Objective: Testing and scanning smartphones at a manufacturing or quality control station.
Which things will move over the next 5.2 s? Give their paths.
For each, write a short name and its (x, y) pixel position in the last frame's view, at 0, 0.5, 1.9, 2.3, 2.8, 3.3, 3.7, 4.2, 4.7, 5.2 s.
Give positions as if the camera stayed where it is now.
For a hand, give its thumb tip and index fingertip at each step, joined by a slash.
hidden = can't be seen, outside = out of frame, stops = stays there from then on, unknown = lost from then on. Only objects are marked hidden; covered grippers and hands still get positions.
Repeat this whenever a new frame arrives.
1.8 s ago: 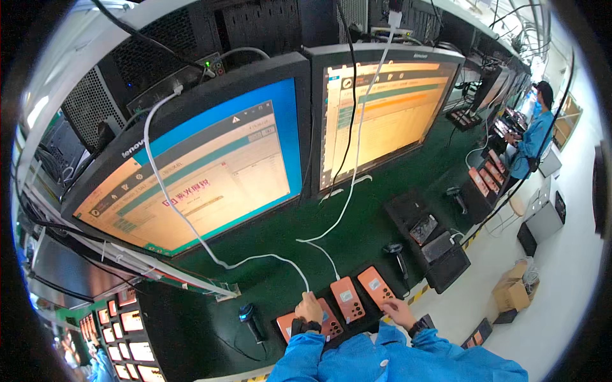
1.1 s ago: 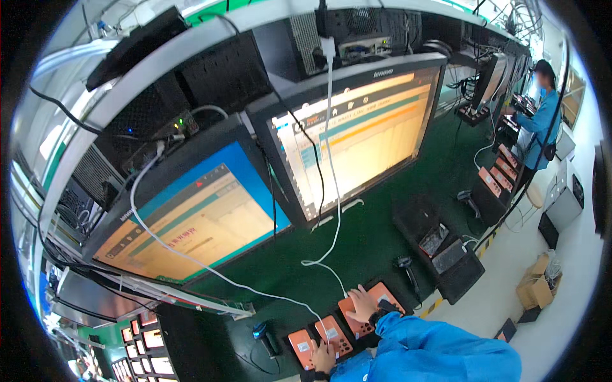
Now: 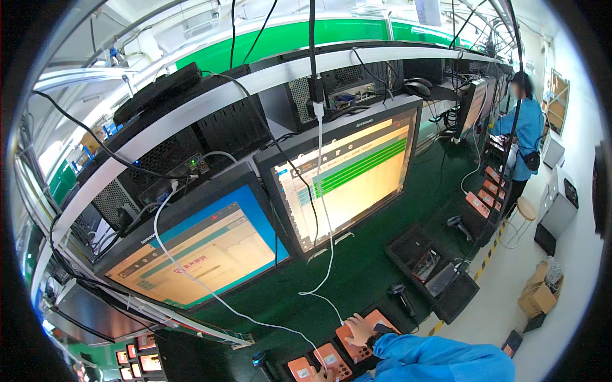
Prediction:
white USB cable: (215, 294) (232, 283) (211, 293) (239, 279) (250, 287) (246, 288) (240, 274) (227, 279) (208, 299) (203, 303)
white USB cable: (331, 234) (353, 233) (365, 212) (362, 235) stops
black and blue barcode scanner: (263, 364) (263, 364) (263, 364) (263, 364) (274, 371) outside outside (261, 368) stops
orange smartphone: hidden hidden (303, 374) (303, 374) (303, 374) (303, 374) (303, 374) (309, 381) (315, 380) outside
left hand: (330, 370)/(330, 368) (335, 368)/(332, 369) (273, 345)/(269, 346) (325, 361)/(329, 364) (286, 374)/(286, 376) outside outside (307, 379)/(303, 375) (314, 379)/(312, 375) (314, 380)/(311, 376)
right hand: (345, 338)/(346, 322) (346, 319)/(346, 324) (358, 288)/(358, 284) (326, 356)/(323, 362) (343, 349)/(341, 360) (308, 364)/(313, 371) (302, 368)/(317, 372) (309, 362)/(314, 366) (310, 374)/(309, 372) (314, 376)/(312, 372)

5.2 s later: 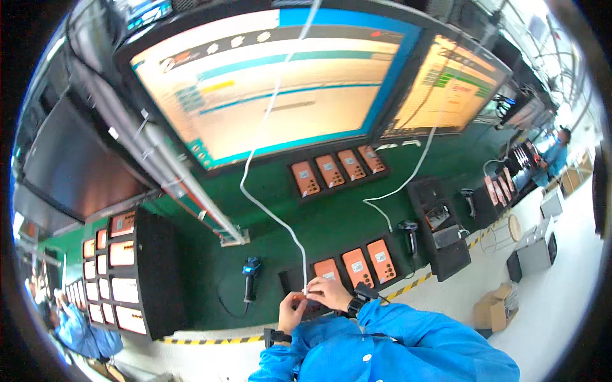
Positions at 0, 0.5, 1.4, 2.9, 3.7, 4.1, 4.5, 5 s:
white USB cable: (251, 158) (190, 172) stops
black barcode scanner: (410, 234) (408, 235) (399, 266) (405, 218) stops
orange smartphone: (311, 306) (295, 282) stops
orange smartphone: (381, 261) (381, 261) (381, 261) (377, 258) (389, 258) (397, 268) (385, 257) (378, 248)
left hand: (304, 300)/(303, 295) (291, 289)/(284, 283) (333, 297)/(334, 293) (381, 264)/(369, 259) (381, 261)/(378, 256) (385, 268)/(382, 264) (377, 255)/(374, 250) (346, 273)/(337, 265)
right hand: (311, 296)/(309, 290) (405, 256)/(413, 249) (395, 281)/(395, 279) (382, 237)/(383, 232) (390, 248)/(390, 245) (391, 261)/(391, 257) (397, 265)/(401, 252) (394, 293)/(398, 285)

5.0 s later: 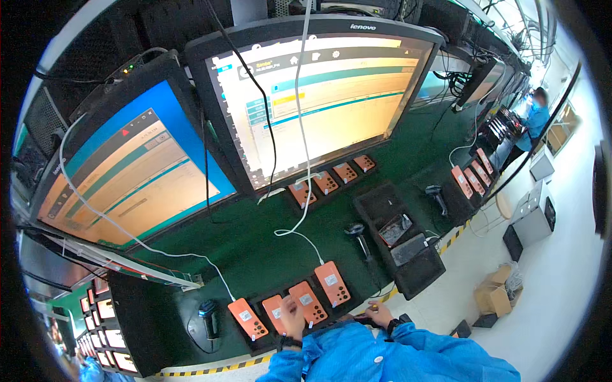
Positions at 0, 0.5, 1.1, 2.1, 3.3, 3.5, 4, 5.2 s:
white USB cable: (464, 146) (464, 146) (464, 146) (464, 146) (463, 119) (464, 120) (470, 114) (456, 116)
orange smartphone: hidden hidden (463, 183) (463, 183) (483, 183) (471, 183) stops
dark grey barcode scanner: (436, 198) (436, 198) (436, 198) (436, 198) (436, 198) (436, 198) (423, 205) (468, 195)
left hand: (300, 305)/(290, 297) (265, 341)/(262, 343) (322, 335)/(321, 333) (466, 216)/(465, 212) (475, 190)/(472, 186) (462, 190)/(456, 189) (430, 209)/(421, 208) (476, 198)/(473, 203)
right hand: (366, 313)/(370, 304) (348, 302)/(358, 293) (400, 328)/(402, 325) (460, 290)/(456, 288) (475, 171)/(472, 177) (471, 171)/(468, 176) (473, 182)/(469, 183) (470, 179)/(462, 183)

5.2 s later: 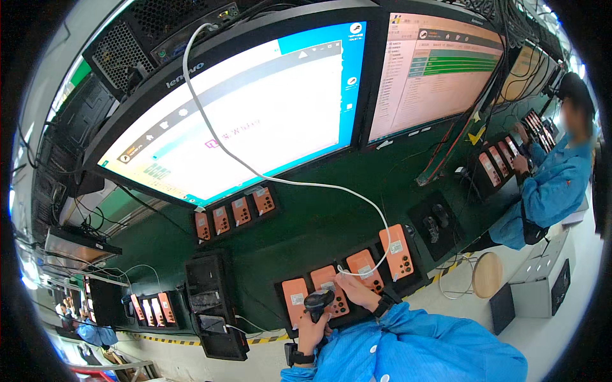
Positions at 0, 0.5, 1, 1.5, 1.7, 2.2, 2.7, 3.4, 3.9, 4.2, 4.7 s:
white USB cable: (287, 181) (296, 182) (323, 171) (308, 176) (292, 188) (282, 167) stops
orange smartphone: (329, 286) (329, 286) (332, 296) (335, 299) (335, 301) (330, 286) (325, 275) stops
dark grey barcode scanner: (318, 303) (258, 288) (267, 286) stops
black barcode scanner: (431, 227) (431, 227) (431, 227) (431, 227) (431, 227) (431, 227) (431, 227) (430, 229) (419, 231) (391, 271) (410, 251)
left hand: (327, 313)/(324, 315) (268, 294)/(259, 290) (328, 298)/(322, 287) (337, 300)/(332, 291) (336, 301)/(331, 292) (327, 276)/(316, 266) (322, 270)/(306, 256) (316, 269)/(304, 257) (318, 270)/(306, 258) (321, 269)/(308, 258) (316, 269)/(300, 259)
right hand: (337, 279)/(330, 278) (325, 280)/(334, 280) (344, 275)/(340, 283) (332, 287)/(331, 283) (331, 291)/(330, 287) (361, 265)/(363, 251) (379, 222)/(384, 222) (415, 233)/(417, 232) (414, 240)/(417, 233) (396, 283)/(395, 268) (412, 263)/(414, 253)

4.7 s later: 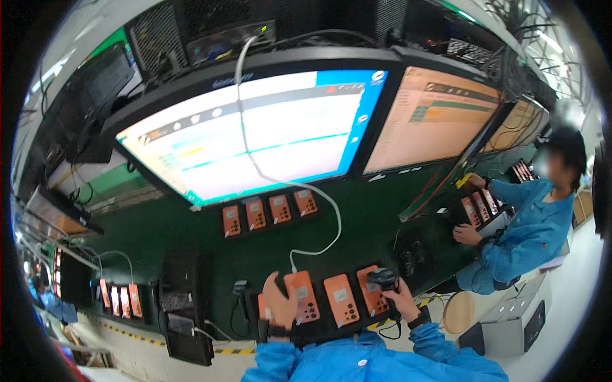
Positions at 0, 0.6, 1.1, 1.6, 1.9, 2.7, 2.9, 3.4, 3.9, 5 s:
black barcode scanner: (383, 280) (397, 259) (407, 263) (407, 263) (407, 263) (407, 263) (407, 263) (407, 263) hidden hidden
black USB cable: hidden (382, 251) (356, 258) (358, 258) (357, 257) (327, 249) (327, 249) hidden hidden hidden
left hand: (290, 287)/(276, 275) (348, 298)/(338, 292) (342, 291)/(338, 281) (347, 302)/(344, 293) (347, 304)/(345, 296) (327, 289)/(318, 278) (332, 310)/(326, 297) (335, 336)/(338, 332) outside outside
right hand: (385, 291)/(388, 282) (387, 268)/(392, 268) (362, 272)/(358, 272) (355, 293)/(353, 288) (354, 295)/(352, 292) (404, 303)/(406, 298) (392, 341)/(390, 341) (384, 322)/(382, 322) (335, 342)/(336, 342) (165, 346)/(159, 334)

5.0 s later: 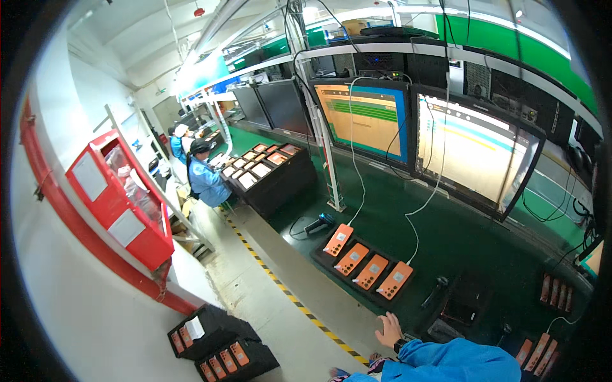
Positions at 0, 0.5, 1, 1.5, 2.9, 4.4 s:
white USB cable: (353, 158) (353, 158) (353, 158) (353, 158) (389, 175) (358, 161)
black and blue barcode scanner: (319, 223) (319, 223) (319, 223) (319, 223) (319, 223) (341, 261)
left hand: outside (303, 331)/(304, 332) (331, 274)/(331, 271) (340, 254)/(337, 244) (335, 260)/(337, 257) (335, 277)/(336, 273)
right hand: (376, 334)/(379, 320) (378, 332)/(384, 329) (359, 293)/(359, 292) (363, 281)/(364, 282) (374, 270)/(368, 273) (362, 259)/(355, 266)

